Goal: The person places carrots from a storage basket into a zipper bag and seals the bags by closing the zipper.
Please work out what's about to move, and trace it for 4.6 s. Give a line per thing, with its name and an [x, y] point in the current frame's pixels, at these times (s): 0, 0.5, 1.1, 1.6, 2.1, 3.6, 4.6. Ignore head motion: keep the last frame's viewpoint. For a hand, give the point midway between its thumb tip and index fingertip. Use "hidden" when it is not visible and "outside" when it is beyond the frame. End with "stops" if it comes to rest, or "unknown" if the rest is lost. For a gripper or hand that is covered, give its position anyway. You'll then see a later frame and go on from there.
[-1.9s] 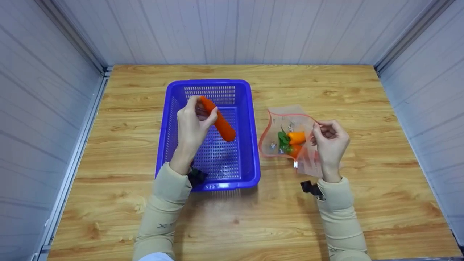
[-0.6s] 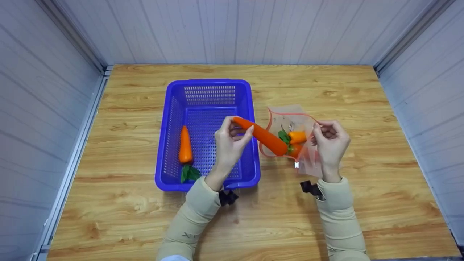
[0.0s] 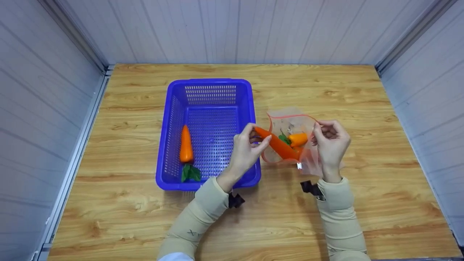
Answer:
dark orange carrot without leaves: [278, 144] [283, 146] [282, 129] [285, 139] [292, 132] stops
glossy orange carrot with green leaves: [186, 146] [186, 146] [186, 146] [186, 146] [186, 146] [186, 146] [196, 141]
left hand: [265, 134] [275, 138] [277, 138] [272, 138] [262, 135] [202, 131] [194, 142]

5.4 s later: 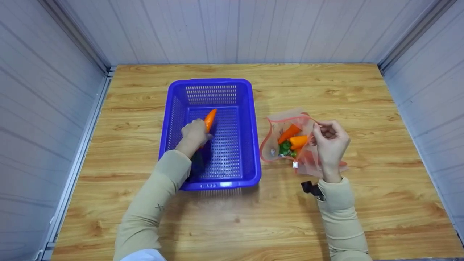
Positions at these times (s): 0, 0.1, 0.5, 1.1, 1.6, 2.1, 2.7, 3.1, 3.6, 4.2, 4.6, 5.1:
glossy orange carrot with green leaves: [207, 126] [210, 121] [221, 112] [245, 122] [272, 139] [286, 139] [293, 140] [297, 140] [301, 141] [310, 138] stops
left hand: [204, 130] [206, 127] [216, 119] [239, 127] [262, 142] [277, 143] [282, 141] [285, 139] [286, 137] [270, 126] [266, 117] [273, 122]

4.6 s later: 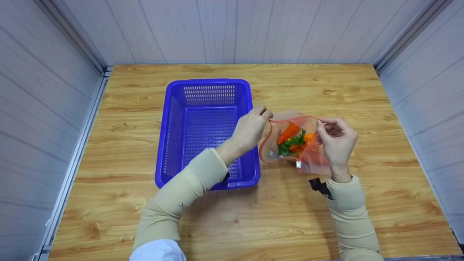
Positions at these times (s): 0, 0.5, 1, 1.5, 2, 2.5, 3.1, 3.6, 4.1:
glossy orange carrot with green leaves: [309, 138] [309, 138] [309, 144] [300, 140] [296, 136] [293, 136] [297, 134] [299, 142] hidden
clear cartoon-print bag with red zipper: [296, 143] [297, 143] [303, 141] [297, 135] [294, 133] [291, 133] [289, 130] [294, 132] [295, 132]
left hand: [265, 117] [272, 122] [274, 115] [265, 102] [259, 100] [253, 99] [246, 96] [252, 89] [297, 110]
right hand: [317, 121] [319, 119] [323, 117] [332, 121] [337, 138] [321, 150] [329, 140] [333, 124] [319, 119]

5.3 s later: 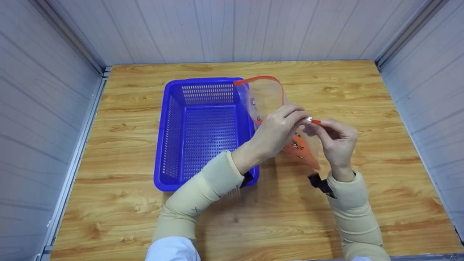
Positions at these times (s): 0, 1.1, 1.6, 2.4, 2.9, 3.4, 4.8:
clear cartoon-print bag with red zipper: [286, 128] [296, 132] [300, 134] [304, 133] [305, 131] [307, 129] [308, 134]
left hand: [307, 117] [300, 112] [293, 109] [275, 105] [264, 102] [249, 100] [252, 119]
right hand: [310, 122] [335, 121] [346, 118] [355, 116] [359, 115] [363, 114] [352, 117]

